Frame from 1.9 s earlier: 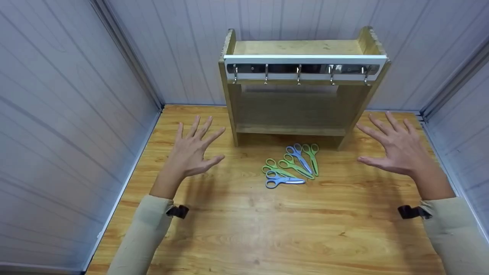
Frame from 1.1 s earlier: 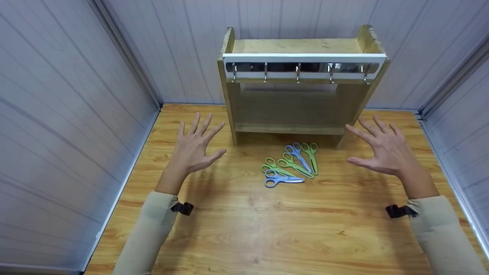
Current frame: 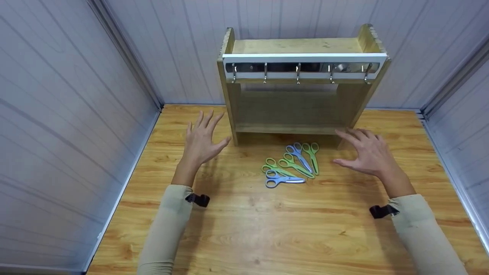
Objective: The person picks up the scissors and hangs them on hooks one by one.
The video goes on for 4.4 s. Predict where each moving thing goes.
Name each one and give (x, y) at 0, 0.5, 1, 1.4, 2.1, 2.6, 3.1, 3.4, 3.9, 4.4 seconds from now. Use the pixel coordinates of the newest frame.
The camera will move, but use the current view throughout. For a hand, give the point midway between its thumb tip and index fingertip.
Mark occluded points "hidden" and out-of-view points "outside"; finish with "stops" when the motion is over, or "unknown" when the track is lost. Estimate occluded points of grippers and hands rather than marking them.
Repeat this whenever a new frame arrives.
left hand: (224, 124) (220, 116) (220, 109) (224, 105) stops
right hand: (334, 146) (328, 147) (325, 146) (321, 148) (317, 153) (315, 157) (313, 157) (312, 158) (311, 159) (314, 161)

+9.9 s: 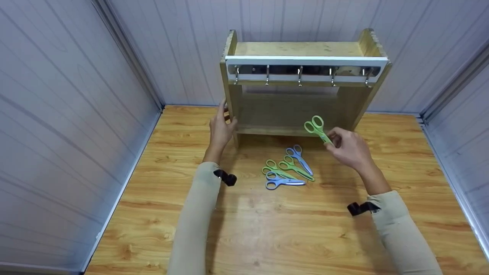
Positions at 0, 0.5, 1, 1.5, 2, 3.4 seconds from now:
green scissors: (321, 133) (326, 127) (331, 121) (337, 117) (347, 110) (362, 99)
right hand: (325, 140) (329, 136) (333, 130) (339, 124) (348, 118) (360, 106)

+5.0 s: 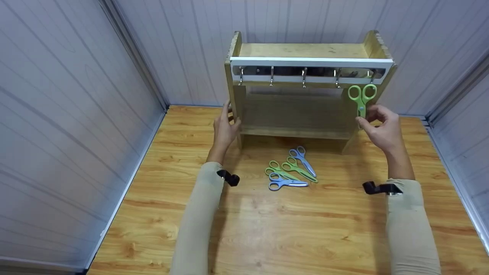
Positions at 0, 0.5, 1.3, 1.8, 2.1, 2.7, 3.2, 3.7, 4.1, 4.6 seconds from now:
right hand: (357, 115) (355, 115) (349, 125) (345, 131) (340, 134) (331, 137) (323, 138) (316, 141) (312, 144) (307, 149)

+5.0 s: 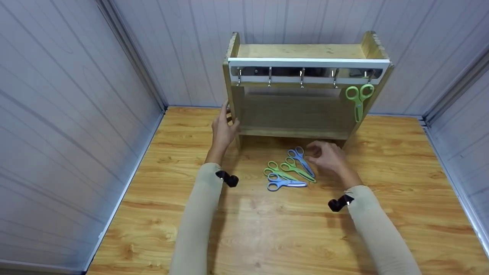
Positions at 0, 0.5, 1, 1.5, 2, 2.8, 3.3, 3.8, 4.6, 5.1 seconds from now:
blue scissors: (301, 160) (301, 160) (301, 160) (301, 161) (301, 160) (300, 161) (299, 160) (300, 160) (303, 151) (302, 148)
right hand: (304, 152) (301, 158) (299, 161) (300, 164) (300, 163) (304, 165) (303, 164) (303, 163) (305, 156) (304, 153)

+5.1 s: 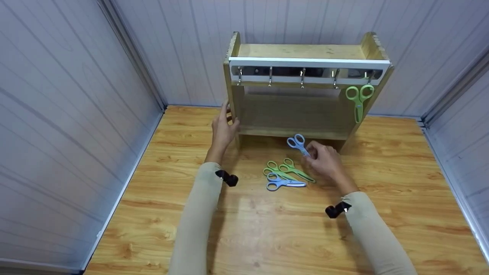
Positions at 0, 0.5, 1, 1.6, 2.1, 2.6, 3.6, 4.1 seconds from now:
blue scissors: (302, 148) (303, 146) (304, 144) (305, 142) (306, 138) (309, 133) (319, 118) (326, 110)
right hand: (304, 153) (305, 150) (306, 148) (307, 146) (308, 142) (311, 139) (322, 123) (328, 116)

